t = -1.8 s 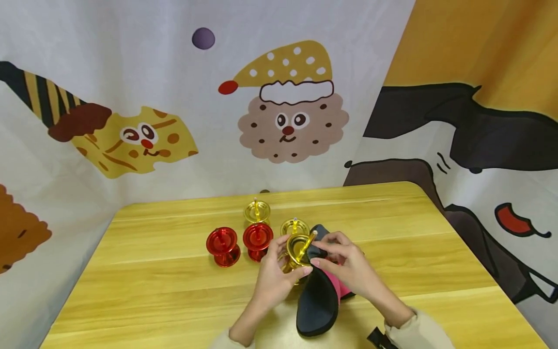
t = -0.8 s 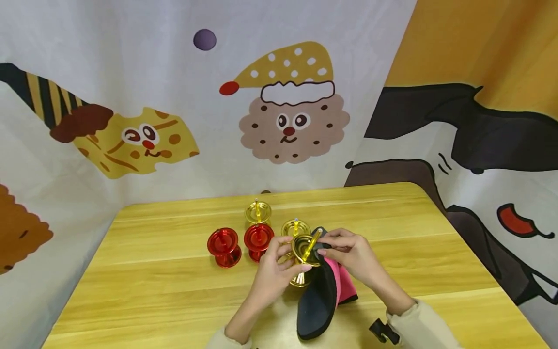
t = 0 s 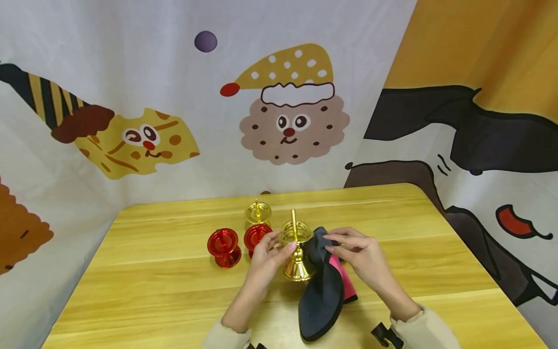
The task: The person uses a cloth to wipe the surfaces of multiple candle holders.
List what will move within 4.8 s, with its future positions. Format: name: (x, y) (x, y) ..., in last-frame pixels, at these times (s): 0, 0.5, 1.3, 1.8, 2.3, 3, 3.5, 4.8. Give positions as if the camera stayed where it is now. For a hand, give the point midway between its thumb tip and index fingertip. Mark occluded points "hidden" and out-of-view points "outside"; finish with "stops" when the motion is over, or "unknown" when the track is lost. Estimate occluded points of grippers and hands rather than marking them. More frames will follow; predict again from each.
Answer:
left hand: (292, 237) (301, 244) (305, 258) (307, 259) (306, 260) (306, 261) (312, 259) (306, 259)
right hand: (327, 244) (319, 244) (319, 251) (317, 250) (318, 252) (319, 250) (317, 253) (320, 254)

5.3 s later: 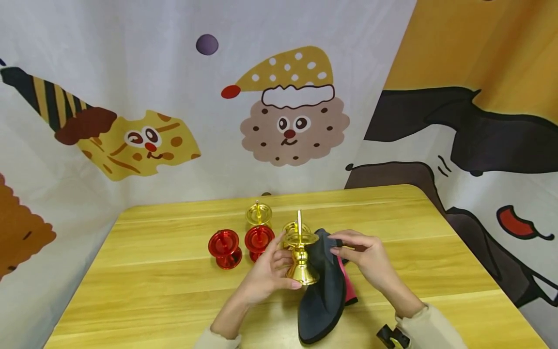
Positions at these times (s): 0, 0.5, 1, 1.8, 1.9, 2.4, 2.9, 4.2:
gray and pink cloth: (326, 288) (326, 289) (333, 281) stops
gold candle holder: (301, 257) (304, 264) (276, 273) (263, 285) stops
left hand: (295, 256) (299, 254) (271, 269) (258, 282) (258, 282) (251, 271) (254, 238) (262, 242)
right hand: (331, 246) (328, 253) (350, 241) (356, 241) (355, 241) (356, 242) stops

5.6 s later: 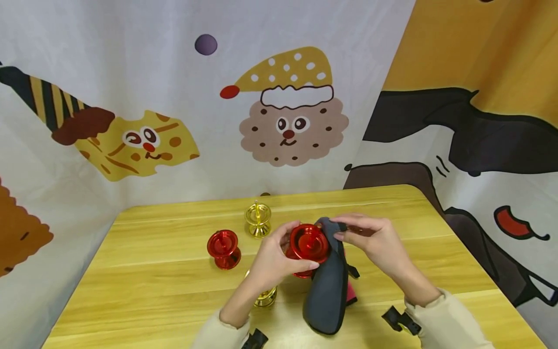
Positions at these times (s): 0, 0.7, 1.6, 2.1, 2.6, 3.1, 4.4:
gray and pink cloth: (330, 279) (328, 289) (329, 292) (328, 292) (328, 291) (329, 293) (323, 286)
red candle holder: (308, 248) (306, 258) (309, 258) (308, 259) (310, 260) (311, 269) (310, 253)
left hand: (310, 242) (315, 250) (322, 252) (322, 254) (319, 252) (321, 258) (318, 250)
right hand: (337, 228) (318, 249) (320, 254) (324, 253) (333, 244) (327, 261) (332, 255)

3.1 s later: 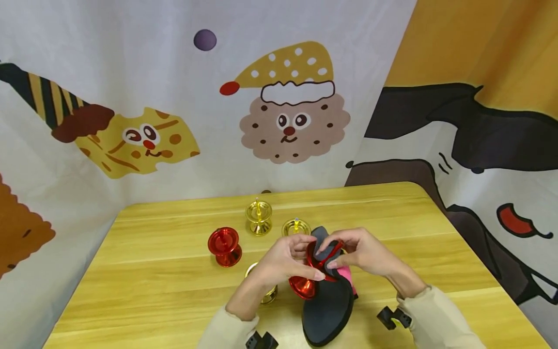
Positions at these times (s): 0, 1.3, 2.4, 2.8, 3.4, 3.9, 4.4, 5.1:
gray and pink cloth: (330, 291) (324, 284) (323, 287) (322, 284) (319, 273) stops
red candle holder: (311, 267) (311, 251) (313, 256) (311, 241) (305, 230) (308, 238) (309, 234) (305, 230)
left hand: (322, 256) (319, 248) (321, 255) (316, 240) (313, 230) (317, 240) (312, 234) (308, 230)
right hand: (327, 259) (332, 253) (330, 248) (331, 238) (324, 230) (327, 232) (329, 230) (323, 238)

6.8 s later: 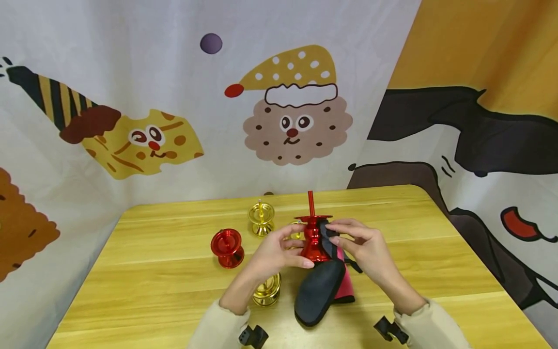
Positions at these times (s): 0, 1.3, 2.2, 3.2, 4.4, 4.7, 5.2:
red candle holder: (313, 238) (308, 239) (311, 240) (314, 237) (312, 247) (281, 223) (265, 231)
left hand: (312, 244) (314, 247) (316, 246) (312, 245) (305, 230) (275, 214) (259, 227)
right hand: (331, 234) (322, 243) (325, 243) (334, 236) (337, 242) (353, 234) (367, 234)

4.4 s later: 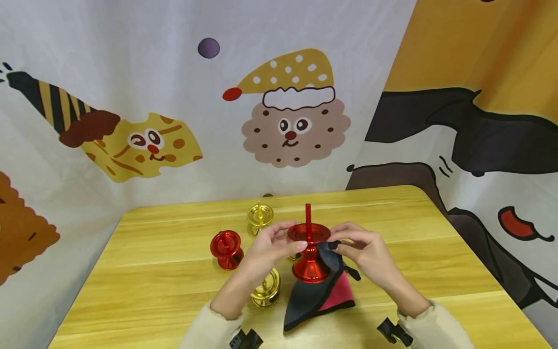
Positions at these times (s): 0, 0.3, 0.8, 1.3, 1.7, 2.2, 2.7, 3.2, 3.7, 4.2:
gray and pink cloth: (323, 290) (324, 277) stops
red candle holder: (310, 250) (279, 226) (263, 233) (262, 241) stops
left hand: (303, 233) (272, 217) (258, 229) (259, 238) (258, 241) (256, 239) (252, 218) (250, 215) (251, 217) (245, 211)
right hand: (334, 245) (350, 236) (364, 236) (361, 241) (361, 242) (360, 243) stops

